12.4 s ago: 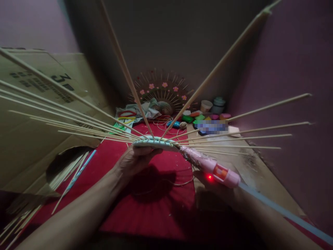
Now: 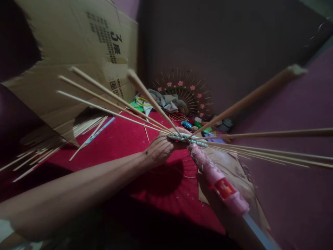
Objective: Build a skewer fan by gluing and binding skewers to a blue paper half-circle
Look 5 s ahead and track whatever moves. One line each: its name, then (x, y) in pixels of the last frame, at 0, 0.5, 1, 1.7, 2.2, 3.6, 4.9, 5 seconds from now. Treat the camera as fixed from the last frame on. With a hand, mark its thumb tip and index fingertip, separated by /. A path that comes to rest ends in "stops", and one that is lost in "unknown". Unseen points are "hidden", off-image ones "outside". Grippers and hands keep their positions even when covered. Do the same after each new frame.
skewer fan with blue paper half-circle: (186, 140) (184, 133) (173, 117) (170, 102) (202, 114) (193, 110) (185, 126) (184, 124)
pink hot glue gun: (217, 182) (240, 173) (254, 167) (250, 173) (248, 178) stops
beige twine: (180, 172) (180, 172) (180, 172) (180, 172) hidden (187, 171) (189, 162) (189, 161)
left hand: (189, 142)/(193, 140) (187, 142)/(189, 131) (169, 124)/(166, 112) (172, 114)/(175, 108) (214, 133)/(216, 133) (194, 113)/(197, 113) (190, 136)/(192, 124) unknown

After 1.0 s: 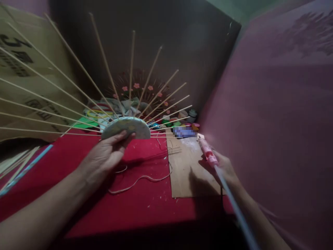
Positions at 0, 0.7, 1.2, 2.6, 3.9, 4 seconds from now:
skewer fan with blue paper half-circle: (126, 126) (115, 113) (152, 118) (136, 118) (134, 135) (132, 134)
pink hot glue gun: (208, 152) (206, 159) (205, 164) stops
beige twine: (153, 179) (153, 179) hidden (150, 180) (155, 167) (155, 166)
left hand: (123, 135)/(116, 124) (123, 125)/(123, 117) (166, 134)/(167, 134) (142, 119)/(147, 118) (141, 145)/(143, 130) unknown
right hand: (198, 161)/(201, 158) (183, 145)/(184, 142) (165, 128)/(166, 127) (138, 127)/(137, 128) (149, 130)/(146, 132) (146, 128)/(143, 130)

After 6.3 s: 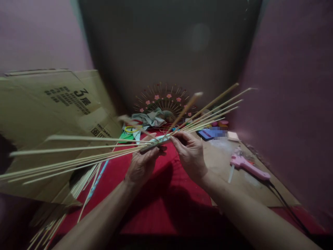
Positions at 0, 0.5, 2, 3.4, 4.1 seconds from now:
skewer fan with blue paper half-circle: (155, 143) (149, 140) (155, 140) (175, 153) (176, 153)
beige twine: hidden hidden (177, 174) (185, 176) (185, 177)
left hand: (158, 148)/(157, 138) (146, 140)/(149, 137) (140, 142)/(145, 134) (170, 151)/(169, 148) (168, 150)/(166, 152)
right hand: (173, 137)/(170, 137) (165, 134)/(164, 139) (171, 135)/(173, 137) (183, 148)/(182, 152) (183, 149)/(182, 152)

